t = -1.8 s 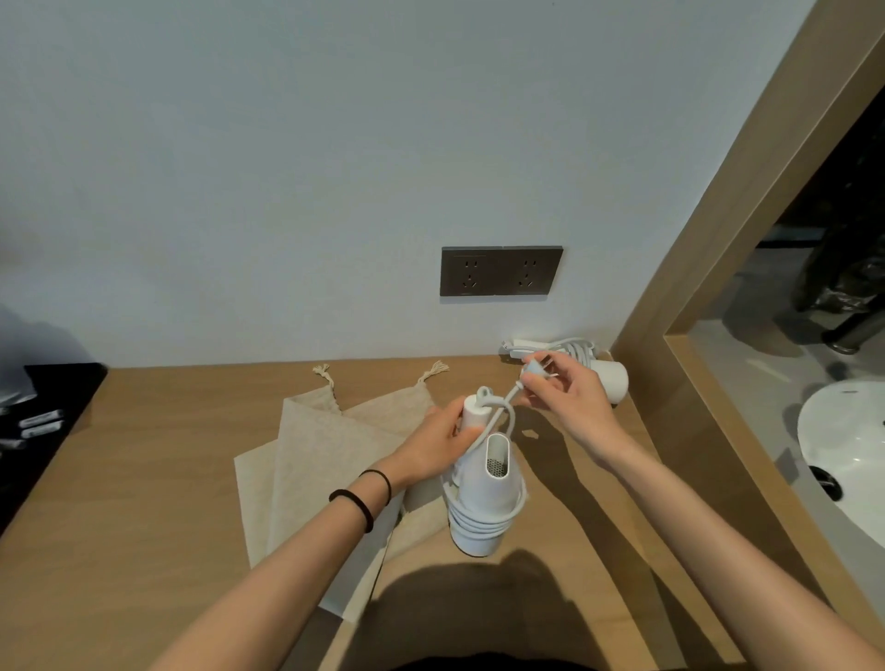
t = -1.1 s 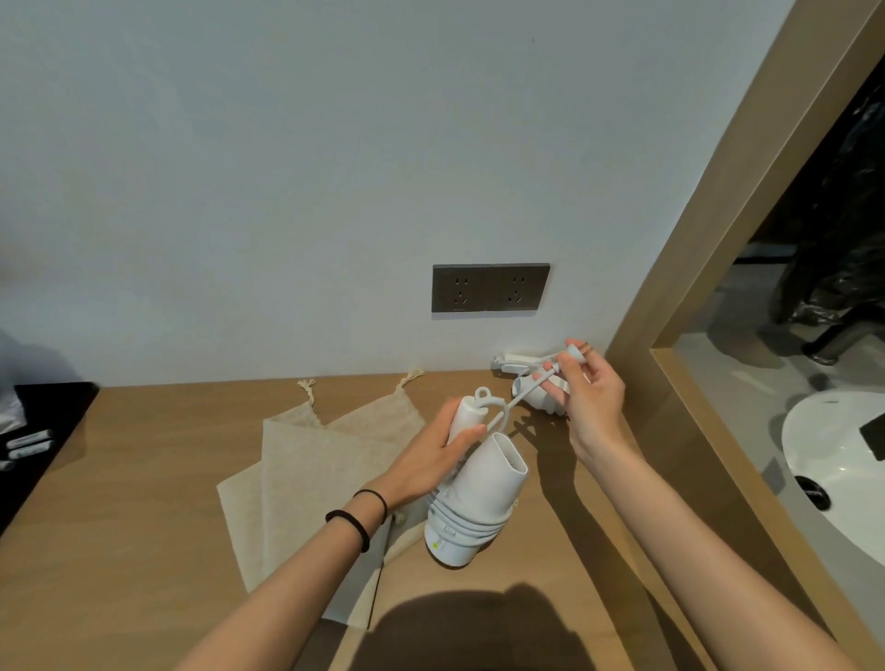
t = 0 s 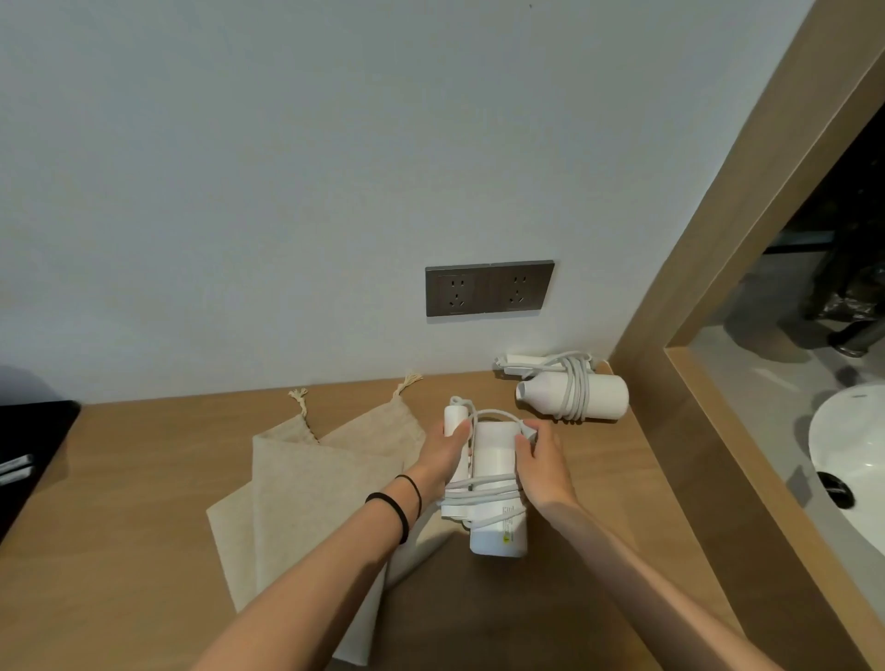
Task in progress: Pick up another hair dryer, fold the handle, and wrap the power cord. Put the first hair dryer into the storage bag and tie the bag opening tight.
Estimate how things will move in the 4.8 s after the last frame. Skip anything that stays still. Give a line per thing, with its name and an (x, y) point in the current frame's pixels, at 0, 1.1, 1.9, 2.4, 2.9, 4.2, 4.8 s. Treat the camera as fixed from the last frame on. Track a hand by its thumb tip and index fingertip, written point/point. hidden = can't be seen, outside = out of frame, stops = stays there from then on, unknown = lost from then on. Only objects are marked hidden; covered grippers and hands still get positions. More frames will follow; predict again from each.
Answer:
white folding hair dryer with yellow sticker: (489, 484) (605, 488) (609, 502) (615, 510) stops
beige drawstring storage bag: (318, 519) (318, 519) (318, 519) (334, 532) (325, 516) (332, 525) (320, 515)
left hand: (468, 421)/(465, 426) (574, 448)/(569, 433) (530, 455)/(533, 437) (354, 517)/(340, 473) (342, 623)/(334, 553) (258, 542)/(240, 504) (377, 550)/(383, 516)
right hand: (518, 433)/(523, 420) (583, 460)/(604, 434) (599, 447)/(618, 413) (430, 490)/(426, 465) (379, 514)/(377, 483) (355, 484)/(343, 467) (432, 497)/(416, 471)

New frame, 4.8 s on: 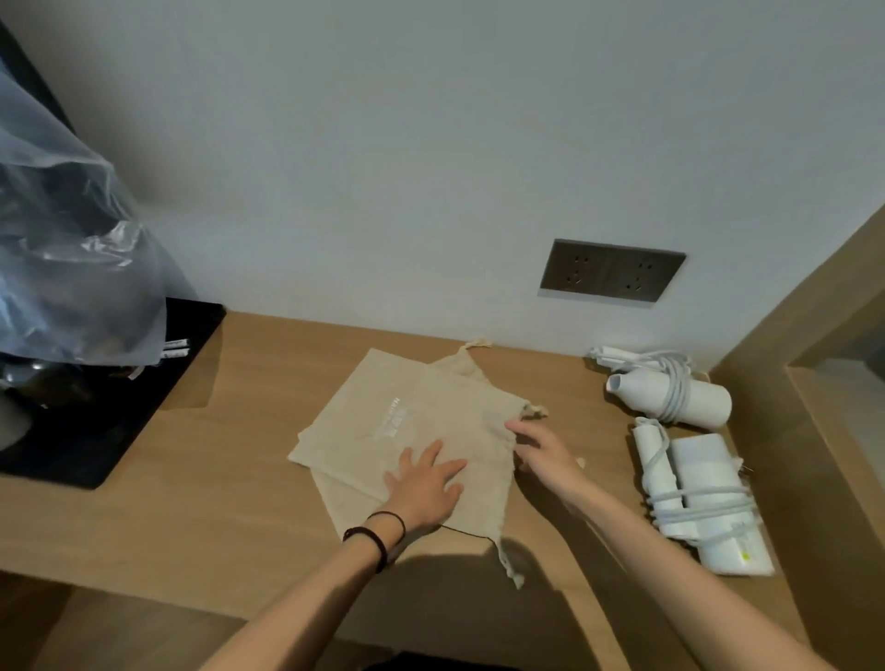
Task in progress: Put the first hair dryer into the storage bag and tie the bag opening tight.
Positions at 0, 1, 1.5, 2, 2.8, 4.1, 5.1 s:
white folding hair dryer with yellow sticker: (704, 501) (682, 476) (604, 492) (606, 503) (598, 507) (544, 477) (454, 474)
beige drawstring storage bag: (412, 440) (403, 427) (404, 424) (403, 425) (403, 425) (390, 424) (378, 400)
left hand: (460, 480)/(466, 455) (498, 463)/(511, 406) (487, 471)/(512, 418) (544, 480)/(554, 429) (546, 506)/(541, 482) (456, 433)/(456, 423) (420, 435)/(429, 429)
right hand: (519, 448)/(505, 423) (631, 478)/(691, 424) (580, 518)/(589, 434) (609, 438)/(598, 424) (608, 446)/(589, 439) (536, 480)/(543, 413) (427, 448)/(448, 413)

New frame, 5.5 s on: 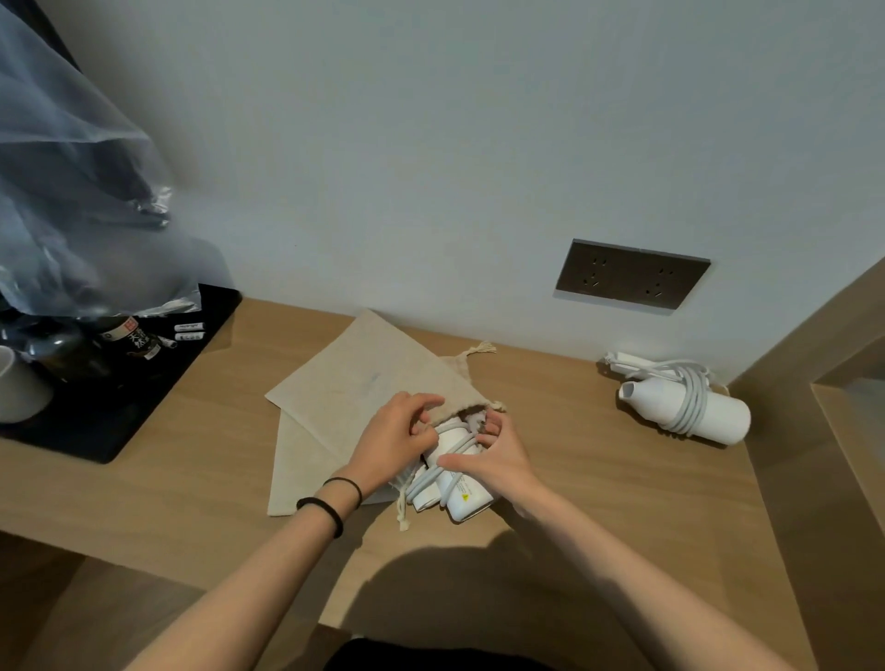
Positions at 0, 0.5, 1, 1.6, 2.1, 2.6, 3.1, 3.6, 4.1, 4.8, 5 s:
white folding hair dryer with yellow sticker: (449, 473) (455, 468) (456, 470) (456, 470) (457, 459) (492, 299) hidden hidden hidden hidden hidden
beige drawstring storage bag: (376, 394) (377, 391) (381, 402) (385, 407) (387, 389) (441, 332) (472, 321) (429, 363) (423, 350) (502, 308) (521, 290)
beige drawstring storage bag: (304, 463) (304, 463) (304, 463) (304, 463) (304, 463) (461, 420) (563, 476) stops
left hand: (432, 429)/(445, 401) (439, 425)/(456, 412) (404, 497)/(382, 471) (404, 486)/(388, 463) (395, 441)/(391, 429) (414, 285)/(411, 278) (410, 254)/(412, 258) (403, 307)/(386, 320) (402, 299)/(390, 322) (422, 207)/(431, 203) (450, 204)/(464, 199)
right hand: (437, 463)/(482, 414) (446, 446)/(481, 395) (480, 419)/(475, 412) (490, 422)/(485, 424) (499, 416)/(496, 421) (546, 294)/(538, 297) (611, 239)/(584, 257) (430, 336)/(473, 280) (437, 377)/(463, 334) (602, 226)/(575, 212) (620, 242)/(600, 225)

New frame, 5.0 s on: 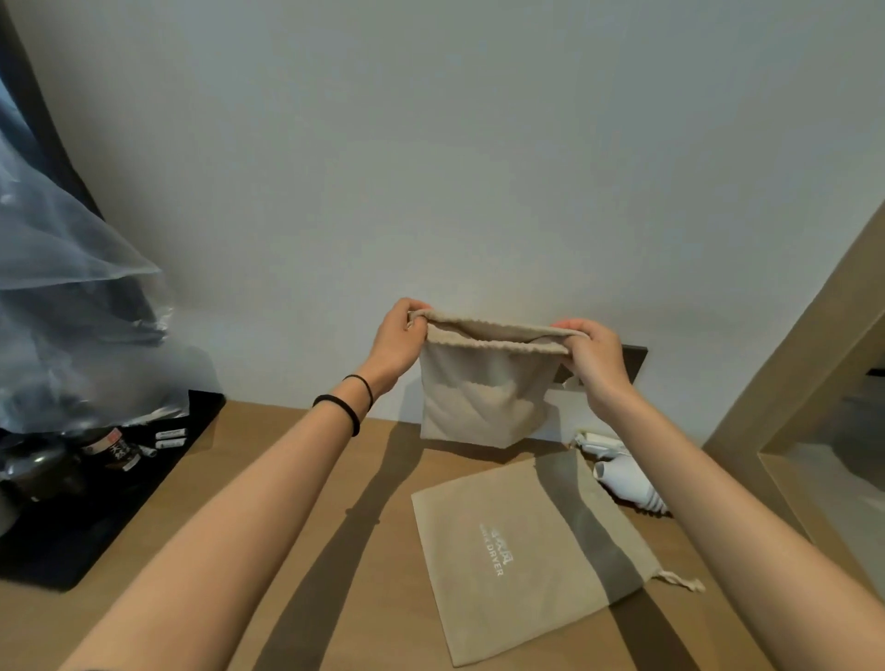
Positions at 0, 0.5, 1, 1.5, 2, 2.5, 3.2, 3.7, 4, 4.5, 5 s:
beige drawstring storage bag: (487, 383) (496, 459) (508, 542) (504, 566) (502, 562) (505, 572) (504, 564) (498, 555) (495, 561) (497, 570) (496, 555)
left hand: (418, 315)/(431, 310) (431, 416)/(435, 429) (462, 588)/(457, 579) (413, 649)/(404, 635) (361, 626)/(352, 638) (462, 648)/(473, 595) outside outside/(545, 653) outside/(438, 658) outside outside
right hand: (565, 339)/(545, 327) (578, 428)/(564, 442) (567, 575)/(570, 579) outside/(399, 654) (453, 647)/(456, 654) outside outside outside outside outside outside

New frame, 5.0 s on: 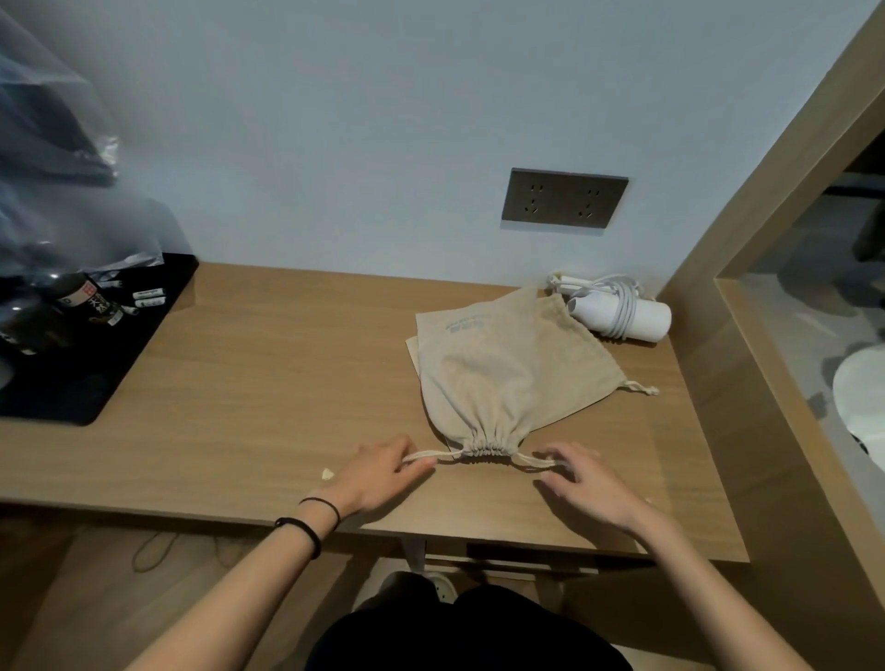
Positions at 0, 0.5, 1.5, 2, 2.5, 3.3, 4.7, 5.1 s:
beige drawstring storage bag: (478, 371) (478, 370) (477, 377) (478, 373) (479, 360) stops
left hand: (433, 458)/(419, 463) (455, 450)/(449, 453) (457, 490)/(467, 467) (454, 415)/(460, 405) (480, 393)/(483, 397) (487, 407)/(473, 421) (501, 396)/(503, 393) (467, 410)/(462, 409)
right hand: (541, 474)/(533, 457) (524, 450)/(522, 469) (499, 482)/(489, 475) (520, 405)/(503, 403) (468, 432)/(480, 455) (511, 415)/(498, 414) (523, 405)/(512, 392) (549, 418)/(547, 442)

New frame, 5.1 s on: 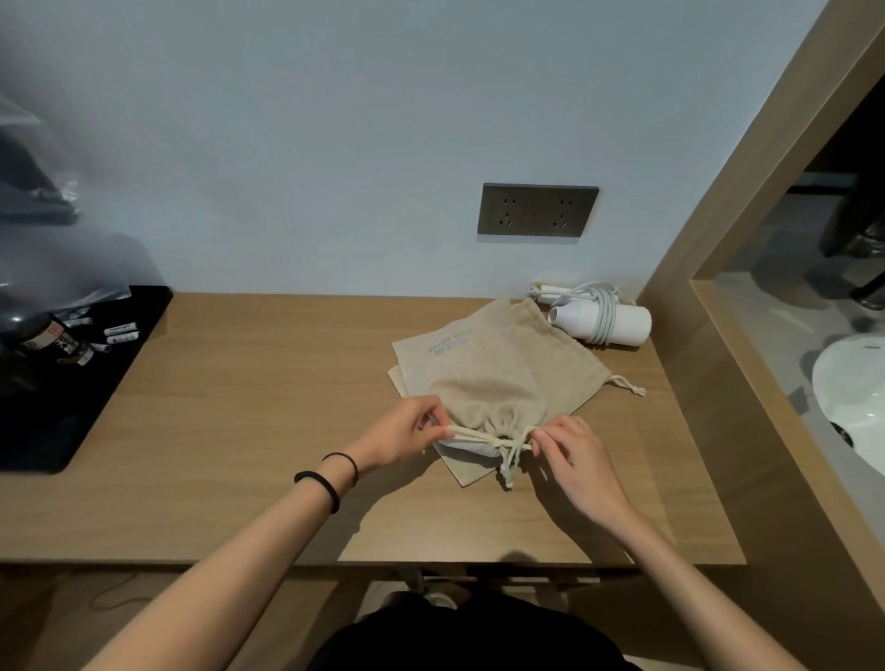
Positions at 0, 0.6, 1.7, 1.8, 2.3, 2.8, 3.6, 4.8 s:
left hand: (454, 431)/(448, 430) (469, 390)/(466, 410) (441, 373)/(448, 396) (441, 378)/(451, 398) (453, 398)/(461, 411) (450, 407)/(458, 423) (455, 403)/(464, 418) (500, 408)/(514, 410)
right hand: (536, 433)/(536, 458) (547, 404)/(534, 413) (486, 397)/(479, 387) (488, 398)/(487, 386) (469, 466)/(467, 440) (493, 435)/(489, 437) (497, 427)/(489, 439) (515, 435)/(522, 425)

